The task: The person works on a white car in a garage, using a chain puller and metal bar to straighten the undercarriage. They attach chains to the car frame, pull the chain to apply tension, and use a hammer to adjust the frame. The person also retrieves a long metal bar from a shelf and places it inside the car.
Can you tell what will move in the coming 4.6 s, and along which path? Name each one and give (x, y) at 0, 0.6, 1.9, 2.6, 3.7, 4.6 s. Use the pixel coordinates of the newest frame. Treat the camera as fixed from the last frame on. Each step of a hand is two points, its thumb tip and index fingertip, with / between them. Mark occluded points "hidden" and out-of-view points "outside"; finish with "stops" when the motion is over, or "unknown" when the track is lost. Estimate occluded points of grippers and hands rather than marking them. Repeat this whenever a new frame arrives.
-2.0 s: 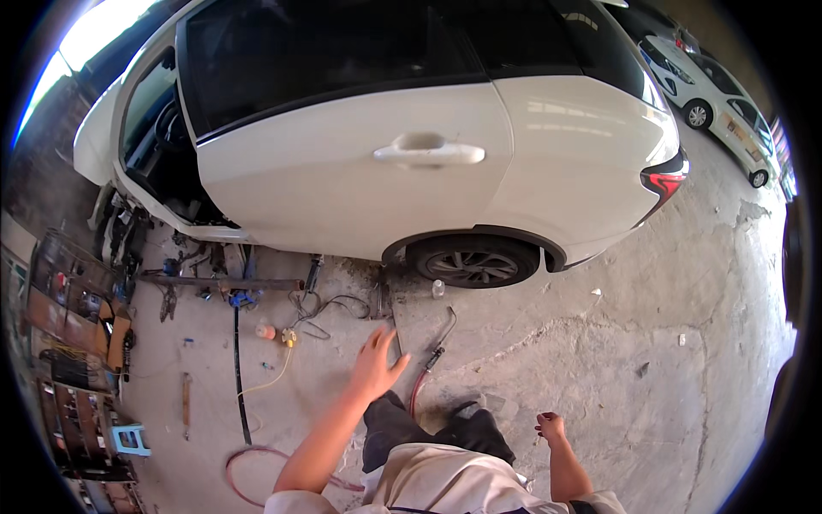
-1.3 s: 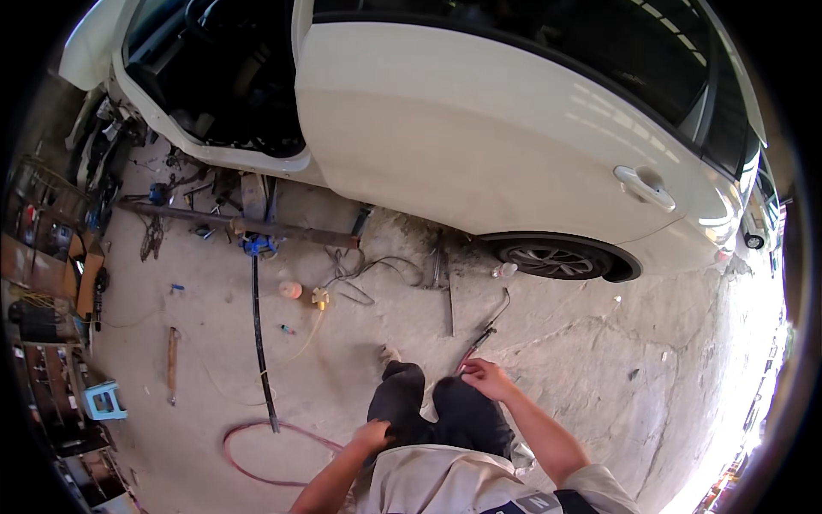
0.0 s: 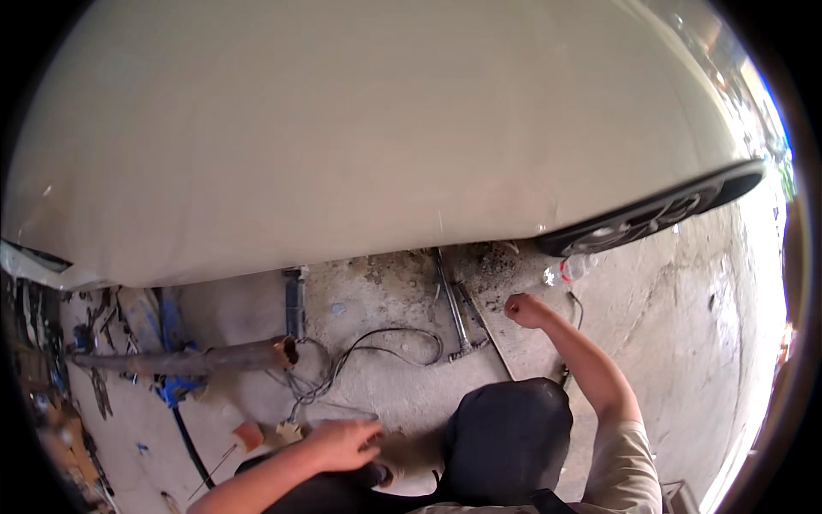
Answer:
thin metal pry bar: (487, 329) (495, 328) (427, 288) (448, 255) (414, 280) (416, 272)
long rusty steel pipe: (184, 362) (184, 362) (184, 362) (184, 362) (183, 372) (206, 353)
left hand: (378, 455)/(382, 441) (362, 405)/(366, 396) (360, 334)/(349, 335) (361, 281)/(350, 276) (212, 355)/(229, 338) (230, 327)/(248, 303)
right hand: (506, 314)/(506, 313) (485, 314)/(494, 306) (450, 270)/(440, 269) (457, 253)/(445, 250) (456, 256)/(446, 266) (467, 245)/(455, 256)

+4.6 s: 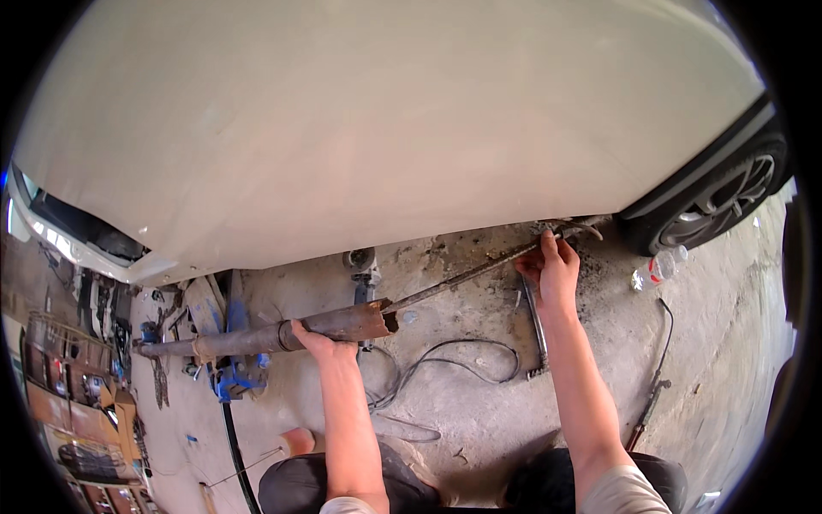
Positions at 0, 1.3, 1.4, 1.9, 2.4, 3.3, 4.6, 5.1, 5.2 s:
thin metal pry bar: (495, 263) (531, 244) (531, 244) (541, 242) (584, 235) hidden hidden hidden hidden
long rusty steel pipe: (259, 339) (320, 317) (315, 318) (331, 310) (395, 304) (403, 299) (387, 302) (378, 299) (379, 305)
left hand: (292, 319)/(316, 297) (354, 288)/(382, 268) (351, 289)/(378, 271) (364, 281)/(390, 259) (449, 265)/(472, 254) (382, 305)/(409, 315) (288, 314)/(305, 306) stops
right hand: (550, 231)/(537, 245) (615, 249)/(598, 263) (624, 230)/(610, 233) (614, 217)/(605, 210) (613, 219)/(604, 213) (531, 250)/(520, 249) (610, 233)/(607, 214) (519, 258)/(527, 248) (524, 259)/(531, 249)

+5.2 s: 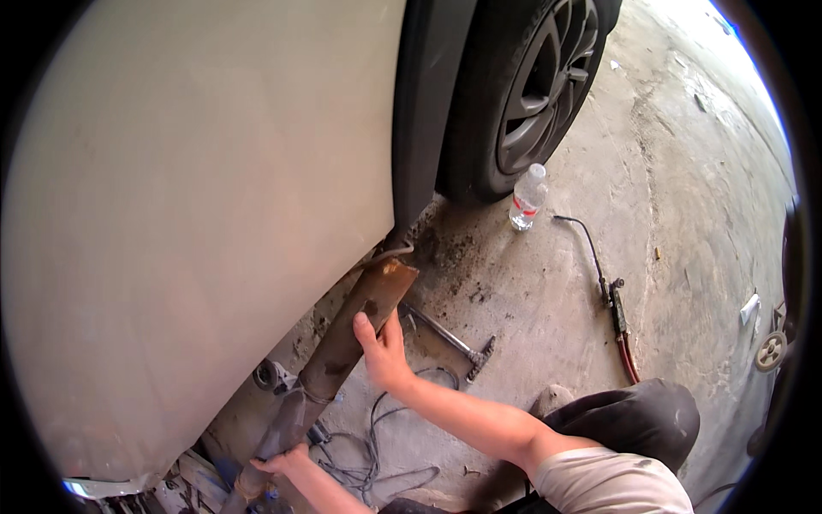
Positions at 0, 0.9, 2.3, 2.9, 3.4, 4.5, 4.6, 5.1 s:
long rusty steel pipe: (299, 409) (297, 414) (300, 422) (310, 420) (222, 484) stops
left hand: (248, 456)/(259, 438) (250, 459)/(260, 438) (388, 374)/(389, 373) outside outside unknown
right hand: (359, 316)/(370, 293) (412, 230)/(398, 233) (407, 287)/(397, 283) (366, 359)/(358, 359) (369, 424)/(376, 430) outside outside outside

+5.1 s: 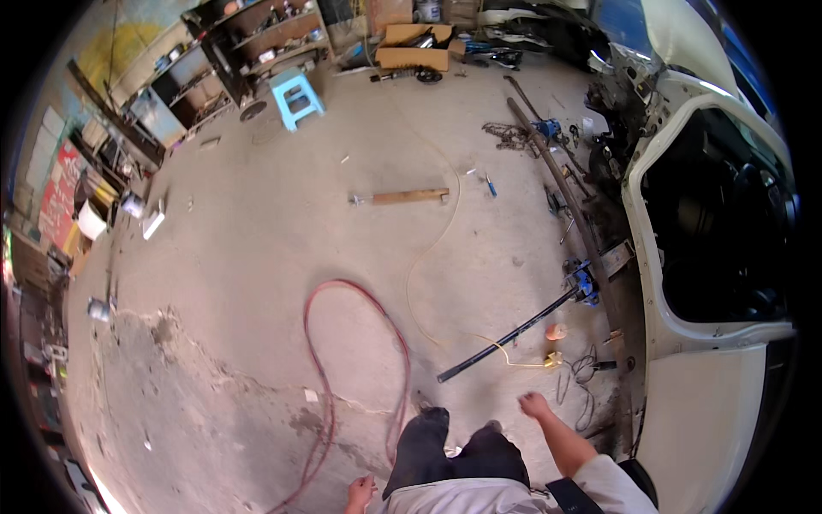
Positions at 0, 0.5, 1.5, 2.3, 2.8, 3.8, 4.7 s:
blue chain hoist with hooks: (547, 130) (547, 130) (547, 130) (547, 130) (547, 130) (545, 127) (567, 149)
left hand: (367, 479)/(369, 484) (328, 394)/(330, 397) (389, 185)/(384, 189) (486, 110)/(484, 110) (502, 93)/(497, 94) (551, 126)/(552, 126) (548, 157)/(565, 151)
right hand: (516, 399)/(517, 402) (452, 349)/(457, 351) (506, 231)/(506, 239) (568, 170)/(565, 176) (558, 149)/(558, 156) (549, 144)/(551, 148) (568, 153)/(569, 158)

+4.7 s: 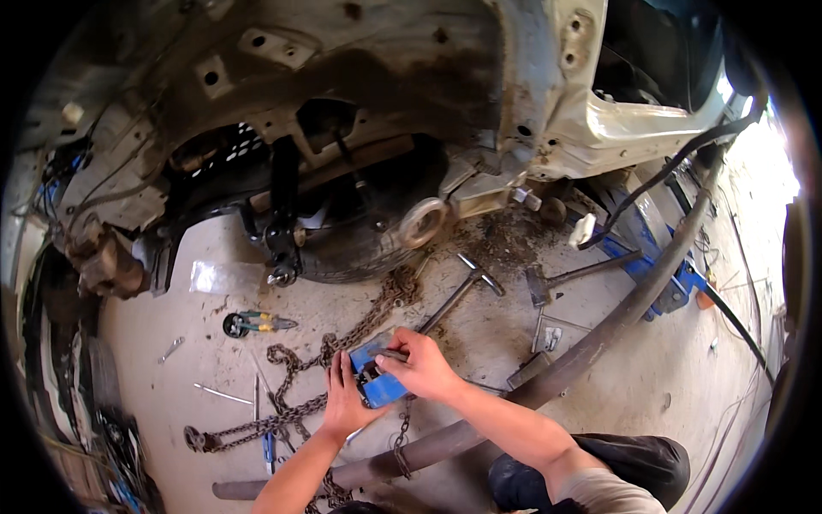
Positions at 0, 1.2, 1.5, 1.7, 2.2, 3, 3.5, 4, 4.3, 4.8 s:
blue chain hoist with hooks: (378, 371) (395, 297) (385, 296) (383, 297) (395, 304) (373, 316) (359, 304) (328, 309) (365, 295) (194, 438)
left hand: (388, 410)/(345, 355) (375, 337)/(339, 245) (366, 336)/(336, 240) (363, 334)/(335, 242) (394, 340)/(354, 269) (256, 463)/(239, 453) (228, 433)/(221, 430) (189, 454)/(179, 448) (125, 504)/(116, 496) (185, 505)/(175, 502)
right hand: (382, 359)/(394, 352) (447, 224)/(464, 221) (453, 219)/(470, 220) (451, 216)/(465, 213) (456, 218)/(452, 217) (329, 367)/(324, 326) (349, 435)/(334, 402) (314, 443)/(299, 408) (272, 470)/(250, 429) (240, 494)/(218, 461)

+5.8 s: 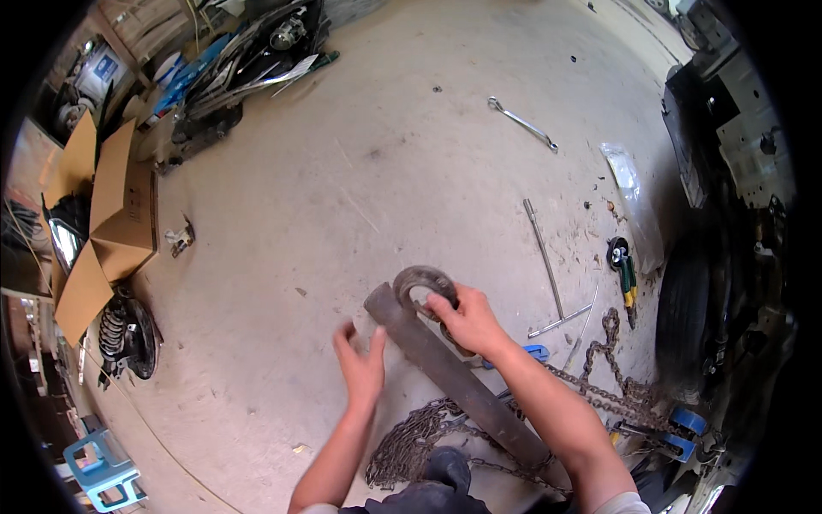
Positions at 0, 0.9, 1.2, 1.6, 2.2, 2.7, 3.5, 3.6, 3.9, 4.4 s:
long rusty steel pipe: (482, 402) (536, 364) (546, 360) (521, 365) (589, 457) (621, 490) outside stops
blue chain hoist with hooks: (683, 434) (701, 426) (705, 415) (691, 425) (693, 438) (691, 449) (697, 478) (698, 480) (685, 436) (670, 419)
left hand: (387, 326)/(367, 320) (504, 292)/(502, 293) (506, 284)/(506, 287) (483, 286)/(482, 288) (467, 277)/(474, 276) (561, 360)/(537, 343) (695, 419)/(693, 422) (694, 418)/(690, 414) (600, 437)/(608, 420) (615, 432)/(605, 431)
right hand: (432, 297)/(435, 299) (454, 157)/(467, 170) (454, 166)/(482, 203) (463, 236)/(477, 230) (592, 378)/(601, 356) (673, 413)/(672, 407) (702, 445)/(699, 441) (702, 447)/(698, 444) (683, 455)/(683, 456) (648, 447)/(636, 442)

